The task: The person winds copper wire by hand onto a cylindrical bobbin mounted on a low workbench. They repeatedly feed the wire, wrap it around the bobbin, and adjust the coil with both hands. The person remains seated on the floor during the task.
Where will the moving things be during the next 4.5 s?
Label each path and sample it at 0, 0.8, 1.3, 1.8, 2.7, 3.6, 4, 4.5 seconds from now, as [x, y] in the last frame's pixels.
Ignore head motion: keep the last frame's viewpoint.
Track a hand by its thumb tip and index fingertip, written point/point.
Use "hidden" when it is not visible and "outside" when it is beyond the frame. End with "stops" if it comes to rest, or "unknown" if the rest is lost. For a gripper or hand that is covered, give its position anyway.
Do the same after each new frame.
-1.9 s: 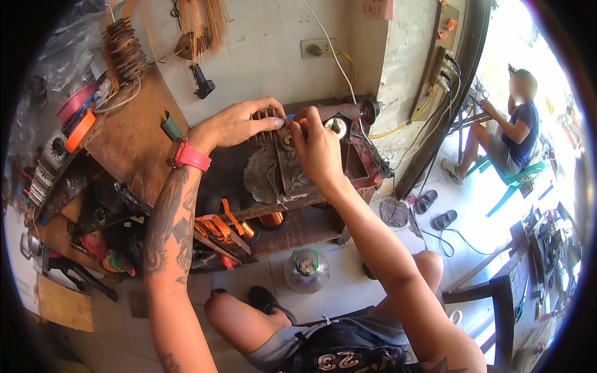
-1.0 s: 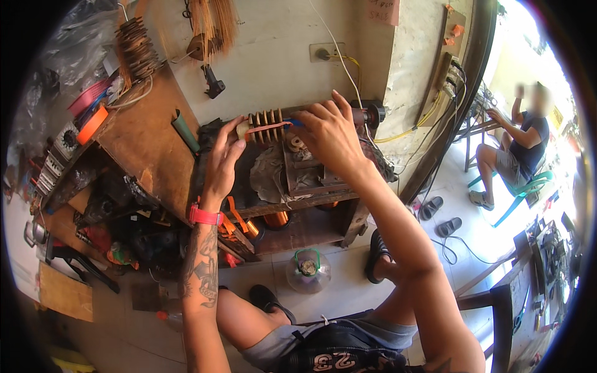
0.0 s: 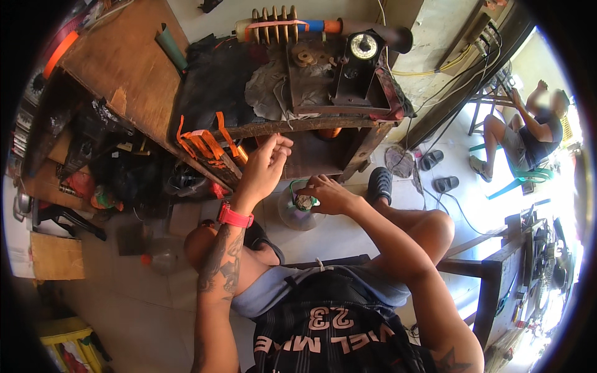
thin copper wire: [295, 166] [282, 146] [282, 163] [282, 169] [297, 157] [293, 164] [292, 159] [289, 156]
left hand: [286, 154]/[288, 148] [218, 140]/[233, 147] [250, 133]/[274, 126] [254, 130]/[276, 124] [287, 165]/[290, 148] [290, 163]/[285, 155] [284, 156]/[286, 148] [279, 157]/[290, 156]
right hand: [311, 212]/[299, 197] [316, 146]/[322, 146] [295, 176]/[287, 162] [294, 177]/[290, 166] [305, 170]/[308, 155] [302, 171]/[304, 156] [304, 165]/[306, 153] [299, 153]/[291, 150]

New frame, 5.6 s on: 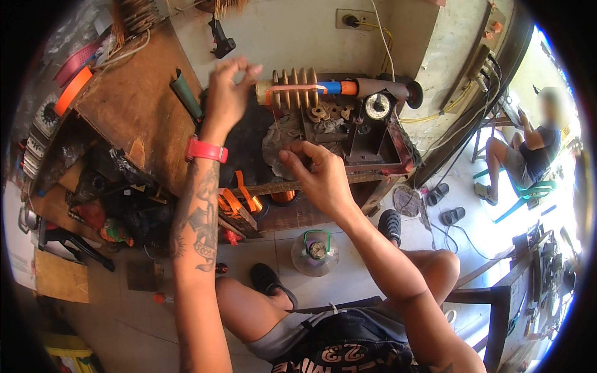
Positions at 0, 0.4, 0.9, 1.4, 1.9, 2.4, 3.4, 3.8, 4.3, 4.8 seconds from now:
ribbed cylindrical winding bobbin: [295, 89] [295, 89] [295, 89] [281, 92] [293, 90] [276, 92] stops
thin copper wire: [271, 114] [270, 121] [272, 120] [274, 87] [288, 141] [278, 159] stops
left hand: [262, 72]/[256, 73] [265, 140]/[268, 146] [266, 122]/[274, 122] [263, 104]/[260, 80] [261, 140]/[284, 131] [287, 209]/[280, 183] stops
right hand: [284, 157]/[290, 153] [293, 161]/[290, 156] [279, 138]/[278, 129] [291, 91]/[299, 85] [321, 170]/[322, 164] [430, 116]/[428, 120] [424, 120]/[424, 120] stops

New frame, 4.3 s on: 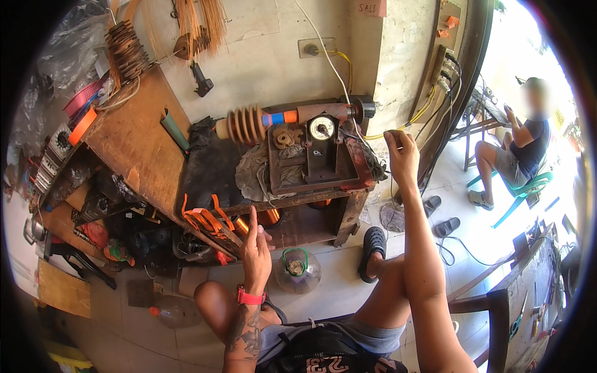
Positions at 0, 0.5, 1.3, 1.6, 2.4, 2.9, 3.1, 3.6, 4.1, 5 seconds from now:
right hand: [386, 134]/[389, 133] [385, 134]/[388, 134] [385, 134]/[389, 134] [386, 134]/[388, 135] [385, 134]/[387, 135] [384, 134]/[387, 134] [384, 123]/[384, 117] [364, 111]/[364, 97] [362, 109]/[361, 96] [369, 119]/[374, 116]

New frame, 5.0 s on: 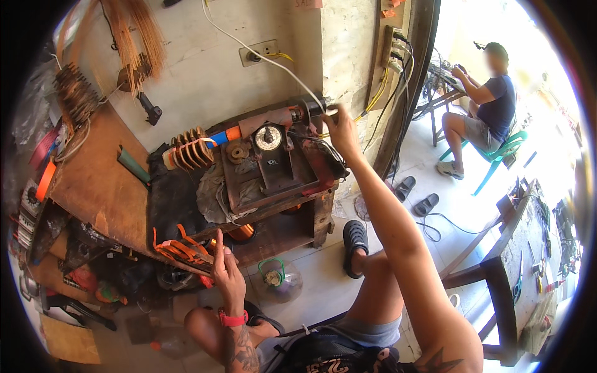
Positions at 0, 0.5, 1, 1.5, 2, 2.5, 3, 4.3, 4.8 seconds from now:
thin copper wire: [210, 211] [207, 211] [215, 218] [215, 216] [216, 214] [209, 203] [201, 188] [217, 208] [217, 207]
white electrical cord: [275, 63] [283, 53] [276, 43] [279, 40] [276, 35] [276, 40] [276, 49] stops
left hand: [226, 250]/[217, 230] [224, 250]/[215, 232] [225, 245]/[231, 236] [223, 245]/[229, 237] [223, 243]/[231, 234] [204, 244]/[190, 230] [207, 220]/[207, 203] [237, 247]/[224, 227] [236, 247]/[223, 227]
right hand: [322, 115]/[327, 112] [331, 102]/[326, 97] [316, 93]/[317, 94] [315, 92]/[317, 94] [310, 81]/[316, 92] [336, 85]/[329, 90] [308, 108]/[308, 98] [325, 110]/[330, 99] [333, 107]/[336, 98]

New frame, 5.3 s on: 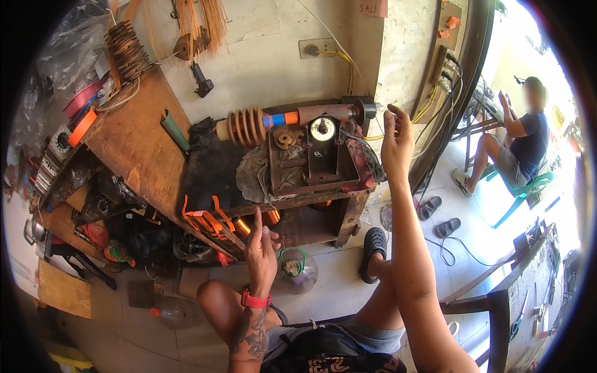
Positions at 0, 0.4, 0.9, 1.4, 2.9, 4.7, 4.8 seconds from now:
thin copper wire: [255, 186] [254, 187] [255, 187] [255, 187] [256, 188] [264, 204] [262, 206]
left hand: [267, 230]/[257, 208] [266, 229]/[257, 208] [267, 230]/[257, 208] [267, 229]/[258, 209] [267, 230]/[258, 209] [263, 243]/[267, 222] [262, 248]/[267, 227]
right hand: [387, 113]/[388, 108] [387, 113]/[388, 109] [386, 114]/[386, 110] [387, 112]/[387, 109] [385, 113]/[385, 110] [364, 116]/[362, 102] [363, 118]/[362, 103]

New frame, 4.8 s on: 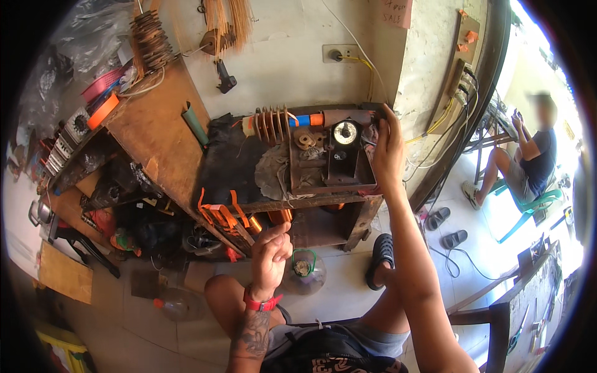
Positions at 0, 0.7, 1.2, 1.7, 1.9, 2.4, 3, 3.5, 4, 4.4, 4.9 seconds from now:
thin copper wire: [283, 199] [284, 206] [280, 175] stops
left hand: [279, 241]/[287, 220] [294, 256]/[286, 232] [290, 213]/[282, 191] [290, 219]/[281, 198] stops
right hand: [384, 122]/[383, 107] [394, 125]/[396, 112] [406, 119]/[408, 112] [399, 119]/[400, 116] stops

